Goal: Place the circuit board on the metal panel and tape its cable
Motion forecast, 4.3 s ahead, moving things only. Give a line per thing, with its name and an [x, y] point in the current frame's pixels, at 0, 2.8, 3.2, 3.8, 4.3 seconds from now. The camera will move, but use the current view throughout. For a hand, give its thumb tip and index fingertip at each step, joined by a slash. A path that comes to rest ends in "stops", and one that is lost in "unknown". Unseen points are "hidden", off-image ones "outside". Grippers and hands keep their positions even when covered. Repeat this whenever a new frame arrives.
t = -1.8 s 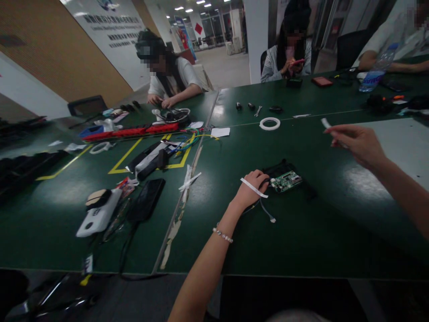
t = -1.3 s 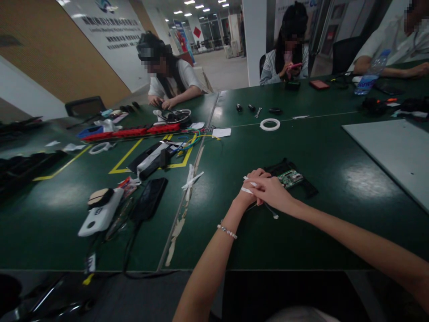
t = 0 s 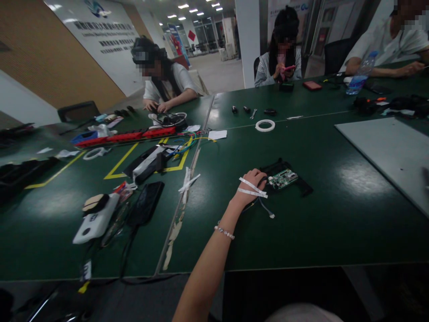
gray metal panel: [392, 157] hidden [336, 177] [302, 189] [297, 189]
white tape strip: hidden hidden [354, 135] [306, 141] [344, 134]
left hand: [265, 182]/[267, 177] [277, 189]/[267, 156] [277, 188]/[265, 155] [270, 196]/[272, 164] [267, 196]/[266, 163]

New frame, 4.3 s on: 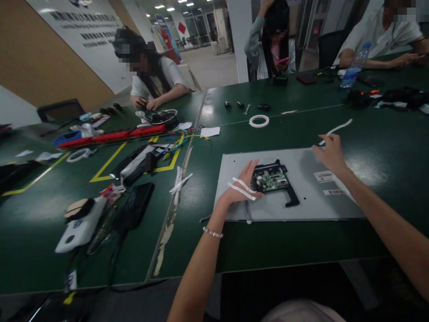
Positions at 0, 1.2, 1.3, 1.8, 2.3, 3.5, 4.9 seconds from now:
white tape strip: [244, 185] [243, 186] [243, 186] [244, 185] [244, 185] [243, 181] [272, 197]
white tape strip: [241, 191] [241, 192] [241, 192] [243, 191] [244, 192] [241, 189] [272, 206]
white tape strip: [337, 129] [344, 139] [343, 143] [340, 138] [336, 140] [287, 163] [295, 187]
left hand: [260, 195]/[258, 161] [263, 195]/[258, 161] [263, 194]/[259, 161] [265, 192]/[259, 162] [267, 194]/[261, 163] [262, 173]/[263, 163] [286, 191]/[288, 186]
right hand: [312, 147]/[317, 136] [328, 150]/[330, 141] [328, 151]/[330, 141] [323, 151]/[326, 140] [323, 153]/[323, 143] [301, 166]/[295, 157] [300, 186]/[299, 181]

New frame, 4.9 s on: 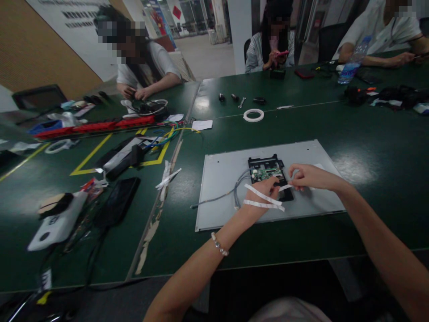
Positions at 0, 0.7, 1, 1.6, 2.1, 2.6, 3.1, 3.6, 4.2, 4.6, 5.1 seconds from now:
white tape strip: [262, 195] [263, 196] [261, 194] [256, 194] [253, 194] [254, 199] [255, 198] [263, 197] [267, 198] stops
white tape strip: [286, 186] [287, 186] [287, 185] [281, 181] [278, 178] [282, 177] [282, 179] [286, 185] [289, 185] stops
left hand: [277, 189]/[279, 184] [277, 190]/[279, 189] [282, 190]/[280, 189] [278, 185]/[277, 182] [275, 182]/[272, 176] [274, 184]/[275, 182] [274, 184]/[276, 179] [275, 191]/[280, 185] [278, 192]/[281, 192] [278, 193]/[278, 194] [276, 194]/[282, 192]
right hand: [291, 185]/[291, 179] [293, 184]/[293, 179] [293, 184]/[288, 179] [291, 182]/[288, 183] [291, 181]/[288, 181] [292, 177]/[288, 178] [294, 176]/[289, 176] [296, 183]/[291, 175] [294, 184]/[291, 178] [296, 183]/[297, 179] [300, 179]/[303, 179]

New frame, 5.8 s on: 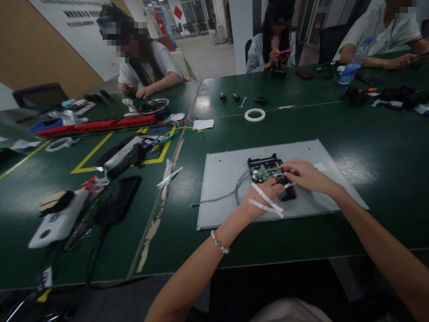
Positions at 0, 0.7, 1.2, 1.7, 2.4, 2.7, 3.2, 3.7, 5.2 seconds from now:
white tape strip: [266, 197] [253, 189] [286, 153] [281, 162] [279, 164] [279, 164] [278, 164] [279, 163] [273, 162]
white tape strip: [265, 207] [252, 199] [251, 192] [264, 178] [267, 181] [268, 181] [268, 181] [268, 180] [237, 184]
left hand: [275, 194]/[282, 191] [268, 184]/[270, 174] [259, 173]/[263, 170] [271, 163]/[274, 156] [274, 166]/[272, 159] [273, 166]/[272, 158] [273, 167]/[272, 159] [272, 167]/[272, 159] [252, 167]/[250, 158]
right hand: [287, 175]/[279, 170] [269, 196]/[265, 190] [292, 158]/[293, 155] [286, 163]/[287, 162] [286, 166]/[285, 165] [285, 166]/[285, 165] [284, 169]/[284, 168] [286, 170]/[285, 167] [258, 189]/[244, 189]

